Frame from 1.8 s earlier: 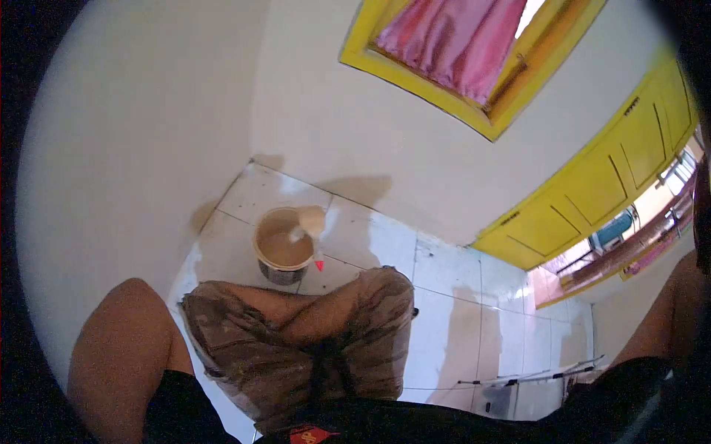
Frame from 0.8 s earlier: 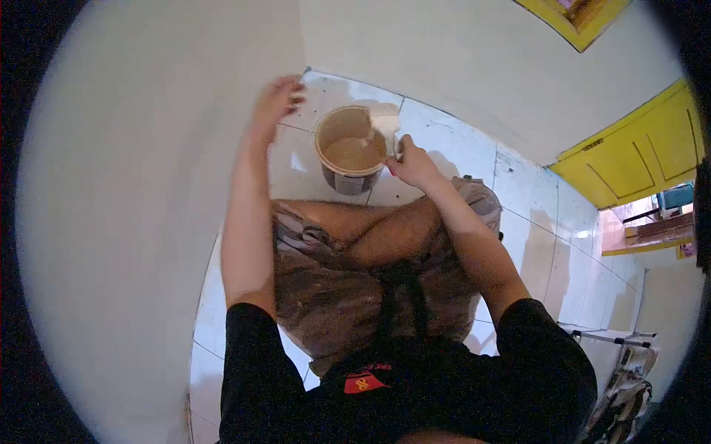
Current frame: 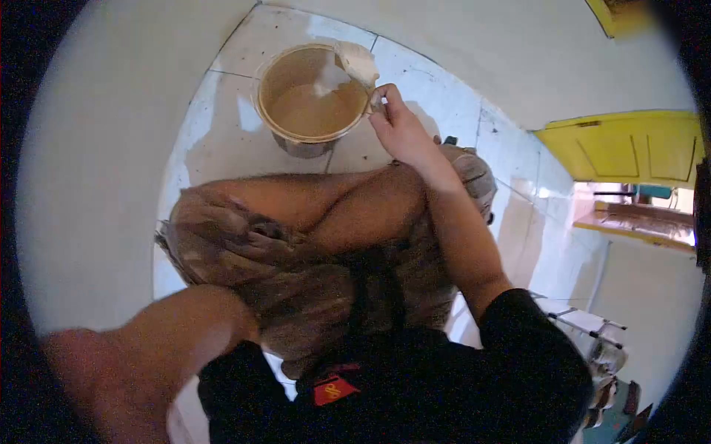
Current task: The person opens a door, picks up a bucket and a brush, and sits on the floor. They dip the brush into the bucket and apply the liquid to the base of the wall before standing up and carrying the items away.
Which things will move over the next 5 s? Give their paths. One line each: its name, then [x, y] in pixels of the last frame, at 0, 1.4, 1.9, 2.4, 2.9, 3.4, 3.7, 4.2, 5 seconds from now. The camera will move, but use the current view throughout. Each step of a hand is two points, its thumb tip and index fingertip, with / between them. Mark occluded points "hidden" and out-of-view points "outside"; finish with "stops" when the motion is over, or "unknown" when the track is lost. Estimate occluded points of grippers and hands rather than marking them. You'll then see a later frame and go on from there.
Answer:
paint brush with red-tipped handle: [364, 78] [359, 90] [309, 92] [306, 94] [307, 97] [302, 95] [301, 100] [305, 100] [337, 84]
right hand: [374, 112]/[378, 100] [398, 91]/[393, 83] [310, 90]/[322, 87] [301, 96]/[313, 89] [306, 92]/[320, 90] [304, 95]/[312, 92] [305, 99]/[313, 98] [307, 97]/[314, 95] [353, 65]/[355, 72]

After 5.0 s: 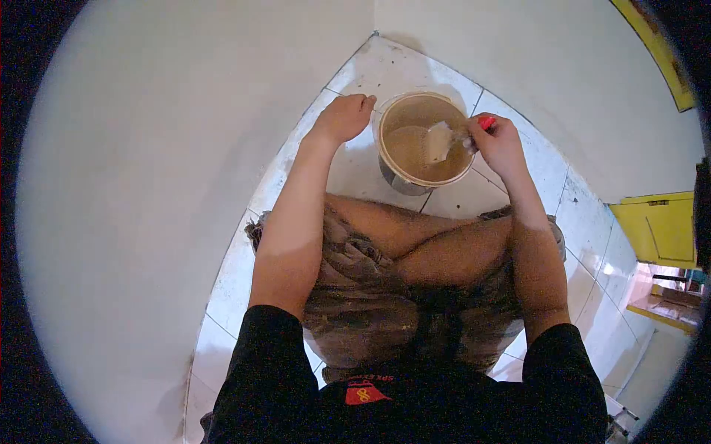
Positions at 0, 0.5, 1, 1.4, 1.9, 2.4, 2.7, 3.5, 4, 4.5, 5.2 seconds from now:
paint brush with red-tipped handle: [452, 138] [463, 141] [464, 139] [458, 150] [453, 152] [448, 151] [446, 146] [447, 141] [447, 145] [449, 138] [520, 107]
left hand: [373, 100]/[365, 106] [374, 103]/[365, 114] [377, 115]/[374, 125] [379, 109]/[378, 119] [371, 113]/[371, 119] [363, 112]/[365, 116] [357, 111]/[358, 111] stops
right hand: [468, 123]/[469, 129] [495, 120]/[489, 127] [498, 146]/[493, 147] [489, 153]/[486, 155] [486, 155]/[486, 159] [480, 154]/[481, 158] [469, 155]/[477, 159] [465, 157]/[468, 159] [464, 159]/[466, 164] [468, 157]/[472, 159] [516, 123]/[517, 130]

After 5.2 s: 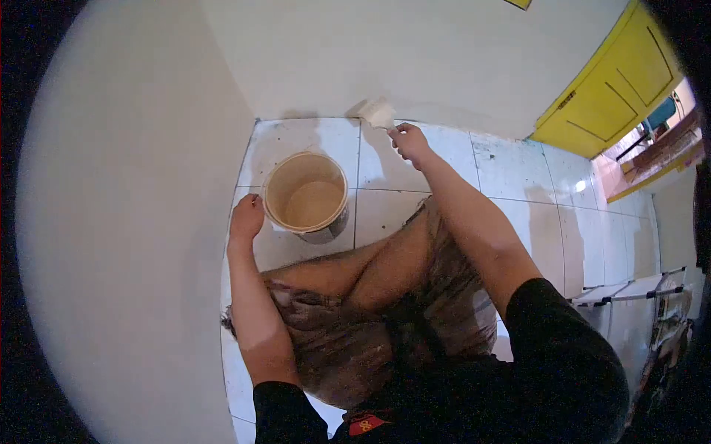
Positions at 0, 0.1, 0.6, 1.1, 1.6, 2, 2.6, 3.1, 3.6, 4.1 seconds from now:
paint brush with red-tipped handle: [382, 119] [396, 123] [424, 124] [411, 120] [380, 122] [428, 123] [361, 124] [445, 127] [389, 119] [390, 117]
left hand: [259, 199]/[258, 199] [258, 199]/[257, 198] [261, 200]/[260, 202] [260, 201]/[261, 200] [259, 204]/[261, 202] [255, 209]/[257, 202] [254, 210]/[255, 204] stops
right hand: [386, 134]/[391, 138] [395, 137]/[400, 139] [416, 138]/[428, 137] [401, 135]/[410, 132] [389, 133]/[394, 132] [425, 137]/[433, 138] [373, 137]/[377, 136] [444, 142]/[451, 140] [397, 136]/[401, 133] [385, 133]/[394, 131]

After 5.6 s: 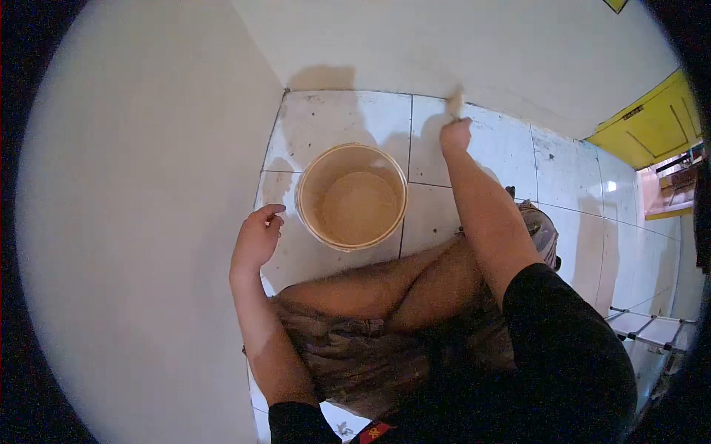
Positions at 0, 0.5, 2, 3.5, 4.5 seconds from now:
paint brush with red-tipped handle: [455, 107] [407, 97] [354, 93] [473, 103] [502, 114]
right hand: [447, 122]/[459, 121] [406, 118]/[415, 115] [365, 109]/[371, 105] [490, 122]/[494, 117] [505, 133]/[509, 133]

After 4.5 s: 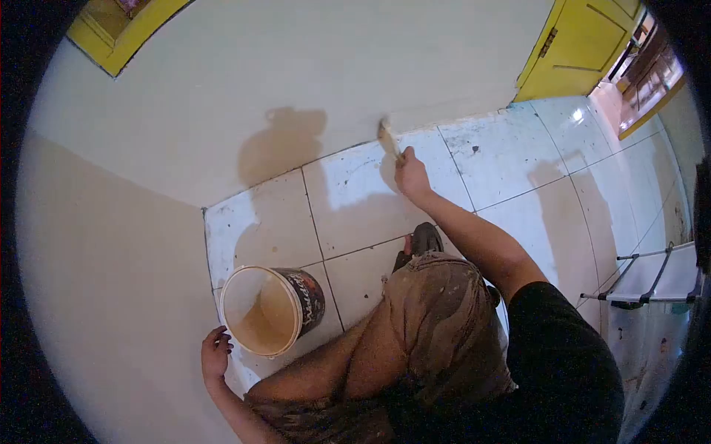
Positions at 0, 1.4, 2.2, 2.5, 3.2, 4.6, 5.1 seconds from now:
paint brush with red-tipped handle: [390, 142] [230, 206] [269, 188] [306, 178] [219, 211] [197, 219] [201, 220]
plastic paint bucket: [271, 310] [271, 310] [265, 304] [266, 302] [240, 320] stops
left hand: [225, 338]/[226, 330] [222, 334]/[224, 329] [219, 321]/[231, 323] [222, 320]/[228, 319] [209, 342]/[211, 343] stops
right hand: [401, 160]/[407, 158] [247, 215]/[252, 206] [284, 201]/[291, 191] [308, 197]/[316, 194] [227, 226]/[234, 215] [211, 224]/[211, 214] [217, 225]/[213, 213]

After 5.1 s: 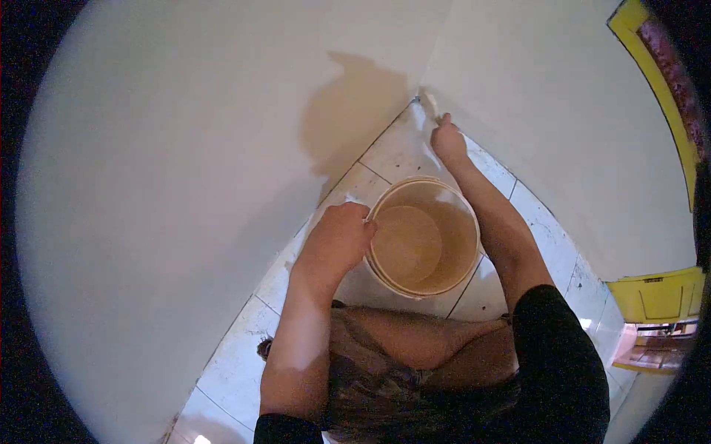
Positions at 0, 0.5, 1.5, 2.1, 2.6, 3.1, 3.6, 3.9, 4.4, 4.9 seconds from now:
paint brush with red-tipped handle: [432, 109] [480, 145] [530, 183] [568, 225] [592, 264] [600, 312] [598, 351] [626, 328] [591, 244] [581, 251]
plastic paint bucket: [423, 236] [420, 236] [416, 240] [427, 244] [427, 243] [419, 242] [412, 238] [414, 239] [415, 236] [400, 233]
left hand: [375, 222]/[363, 224] [375, 224]/[362, 224] [380, 229]/[372, 234] [388, 233]/[381, 237] [383, 230]/[377, 238] [365, 223]/[362, 231] [362, 228]/[357, 226] [365, 231]/[359, 224] [356, 229]/[350, 222] [337, 214]/[331, 209]
right hand: [442, 132]/[450, 121] [480, 169]/[487, 161] [535, 207]/[538, 202] [569, 249]/[573, 244] [589, 280]/[594, 277] [587, 332]/[591, 331] [587, 360]/[582, 361] [610, 340]/[609, 337] [584, 268]/[582, 260] [568, 275]/[566, 266]

